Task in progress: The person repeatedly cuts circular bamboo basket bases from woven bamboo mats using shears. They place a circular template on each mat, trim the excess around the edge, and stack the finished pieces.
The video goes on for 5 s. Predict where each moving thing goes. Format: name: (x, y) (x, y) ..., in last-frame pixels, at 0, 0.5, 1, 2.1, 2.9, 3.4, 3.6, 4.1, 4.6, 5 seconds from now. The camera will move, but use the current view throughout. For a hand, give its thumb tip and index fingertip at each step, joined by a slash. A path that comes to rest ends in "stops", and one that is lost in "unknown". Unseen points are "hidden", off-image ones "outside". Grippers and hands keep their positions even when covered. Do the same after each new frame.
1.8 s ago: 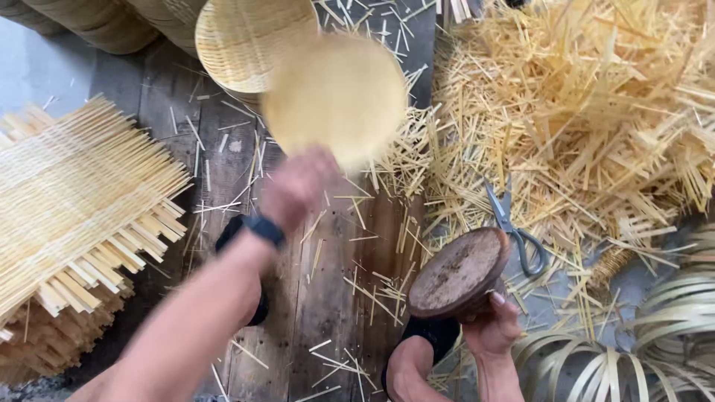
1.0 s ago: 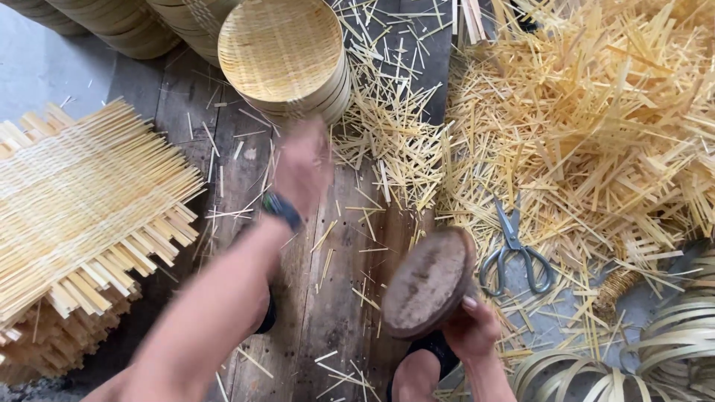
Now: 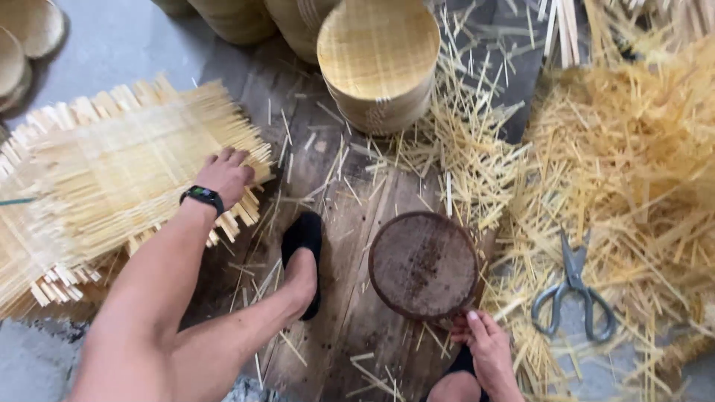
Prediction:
stack of woven bamboo mats: (145, 170) (145, 170) (128, 97) (231, 200) (231, 208) (244, 215) stops
woven bamboo mat piece: hidden hidden hidden hidden hidden hidden (219, 201) (418, 233) (434, 254) (437, 247)
left hand: (249, 179)/(250, 178) (248, 185)/(254, 179) (221, 235)/(232, 222) (293, 247)/(309, 236) (260, 241)/(258, 222) (202, 248)/(194, 246) (181, 225)/(171, 222) (316, 242)/(313, 238) (367, 252)/(348, 230) (395, 265)/(373, 238)
right hand: (472, 316)/(462, 312) (469, 301)/(459, 297) (470, 303)/(461, 299) (477, 311)/(468, 306) (480, 314)/(472, 307) (482, 312)/(474, 306) (482, 309)/(474, 304) (603, 326)/(533, 286) (502, 286)/(508, 280) (463, 293)/(490, 281)

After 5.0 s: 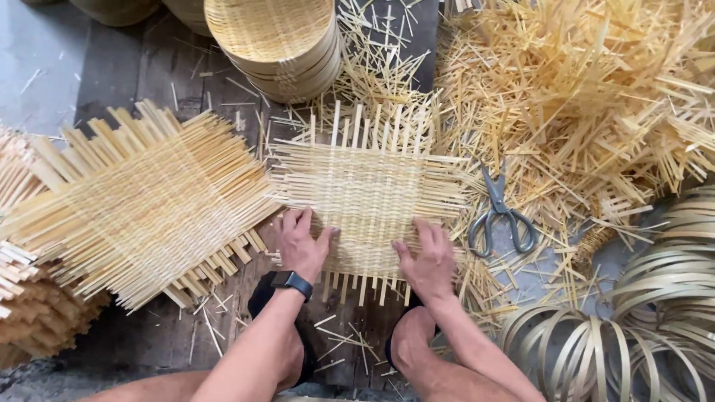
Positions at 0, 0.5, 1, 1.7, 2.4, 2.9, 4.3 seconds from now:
thin bamboo hoop: hidden hidden hidden hidden (634, 335) outside (435, 317)
left hand: (336, 228)/(308, 208) (337, 227)/(311, 204) (354, 264)/(377, 227) (356, 259)/(378, 228) (367, 271)/(384, 226) (368, 269)/(384, 225) (392, 145)/(387, 220)
right hand: (403, 238)/(424, 220) (397, 238)/(420, 217) (401, 238)/(426, 220) (609, 349)/(618, 345) (602, 372)/(604, 366) (652, 365)/(645, 351) (401, 220)/(401, 208)

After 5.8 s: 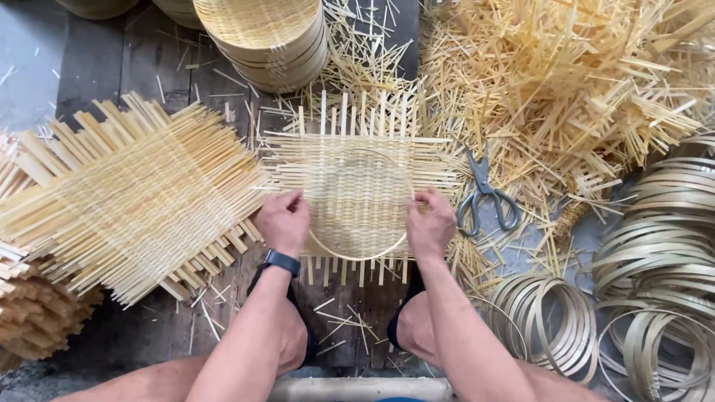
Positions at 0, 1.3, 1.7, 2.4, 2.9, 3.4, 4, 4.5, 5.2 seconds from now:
round dark wooden template: hidden hidden hidden hidden hidden hidden (365, 178) (383, 191) (373, 194)
woven bamboo mat piece: (360, 190) (360, 190) (360, 190) (375, 205) (365, 205) (365, 200) (362, 198) (380, 206) (372, 207)
thin bamboo hoop: (357, 204) (360, 200) (359, 203) (372, 215) (365, 200) (366, 193) hidden hidden hidden
grey metal shears: (484, 190) (484, 190) (484, 190) (484, 190) (484, 190) (484, 190) (484, 190) (484, 230) (449, 192)
left hand: (299, 200)/(299, 190) (309, 201)/(303, 191) (308, 205)/(302, 199) (357, 161)/(363, 157) (361, 146)/(357, 156) (340, 128)/(350, 144) (349, 231)/(364, 220) (401, 224)/(376, 170) (391, 227)/(388, 172)
right hand: (412, 204)/(417, 198) (410, 202)/(416, 197) (410, 204)/(416, 200) (342, 250)/(341, 220) (381, 157)/(377, 166) (397, 145)/(400, 153) (483, 224)/(491, 217) (474, 252)/(474, 253) (432, 213)/(437, 228)

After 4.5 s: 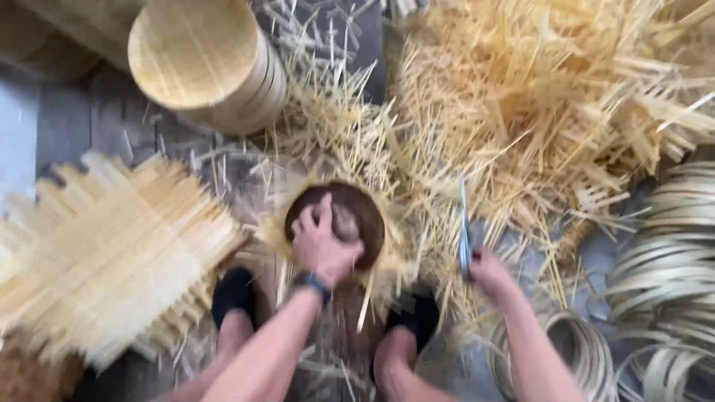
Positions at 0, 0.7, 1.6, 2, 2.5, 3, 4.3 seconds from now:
round dark wooden template: (336, 223) (328, 227) (335, 232) (343, 231) (342, 232) (347, 244) (339, 242)
grey metal shears: (465, 240) (391, 222) (420, 251) (405, 233) (404, 215) (411, 219) (398, 217)
left hand: (360, 254)/(325, 203) (352, 258)/(339, 203) (356, 251)/(331, 198) (363, 253)/(332, 201) (356, 263)/(343, 206) (340, 268)/(359, 220) (358, 271)/(350, 218)
right hand: (458, 264)/(461, 263) (382, 244)/(393, 257) (407, 264)/(421, 272) (407, 252)/(430, 238) (420, 223)/(429, 220) (436, 230)/(440, 224) (415, 224)/(423, 215)

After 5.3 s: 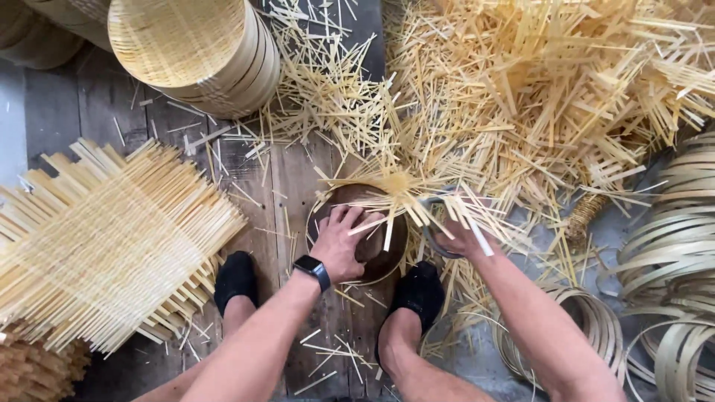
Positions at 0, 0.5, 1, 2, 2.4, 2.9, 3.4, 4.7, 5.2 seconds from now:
round dark wooden template: (359, 234) (359, 234) (356, 236) (357, 239) (357, 239) (357, 239) (357, 239) (393, 257) (438, 252)
woven bamboo mat piece: hidden hidden hidden hidden hidden hidden hidden (336, 235) (331, 221)
grey metal shears: (430, 214) (424, 207) (424, 207) (487, 194) stops
left hand: (362, 260)/(377, 209) (375, 261)/(367, 207) (363, 266)/(369, 207) (358, 187)/(349, 175) (383, 194)/(368, 192) (313, 189)/(312, 189) (309, 234)/(302, 231) (292, 235)/(298, 210) (290, 251)/(289, 245)
right hand: (452, 222)/(452, 219) (445, 229)/(445, 215) (448, 218)/(457, 209) (413, 233)/(416, 227) (400, 233)/(405, 234) (401, 245)/(410, 240) (403, 251)/(406, 252) (419, 272)/(422, 233) (467, 271)/(464, 239)

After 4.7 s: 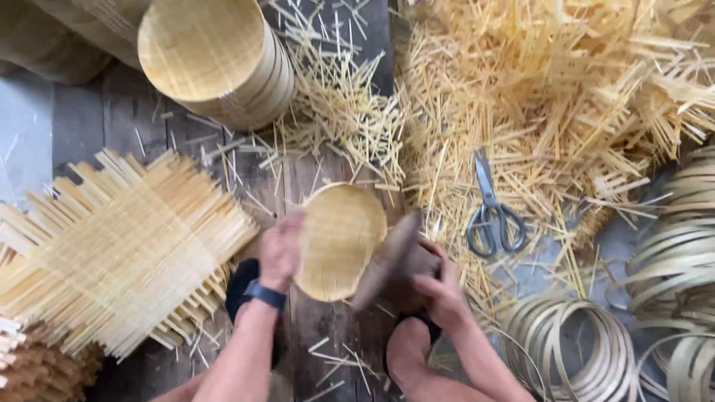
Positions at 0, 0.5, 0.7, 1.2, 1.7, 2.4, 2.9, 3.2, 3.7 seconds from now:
round dark wooden template: (393, 265) (436, 260) (433, 261) (443, 262) (434, 261) (403, 264) (324, 249) (319, 242) (315, 241)
stack of woven bamboo mats: (117, 255) (117, 255) (117, 255) (117, 255) (117, 255) (117, 255) (117, 255) (114, 250) (137, 245)
woven bamboo mat piece: (338, 241) (333, 230) (330, 231) (217, 33) (179, 23) (177, 31) stops
left hand: (296, 241)/(303, 217) (294, 259)/(293, 253) (295, 278)/(308, 267) (216, 100)/(228, 116) (194, 92)/(212, 82) (232, 111)/(230, 88) (252, 250)/(254, 232) (200, 285)/(220, 269) (113, 281)/(56, 331)
right hand: (419, 279)/(422, 241) (466, 279)/(463, 247) (463, 279)/(461, 248) (474, 280)/(476, 251) (466, 278)/(469, 249) (441, 279)/(440, 244) (380, 247)/(376, 242) (385, 248)/(378, 253) (403, 255)/(396, 255)

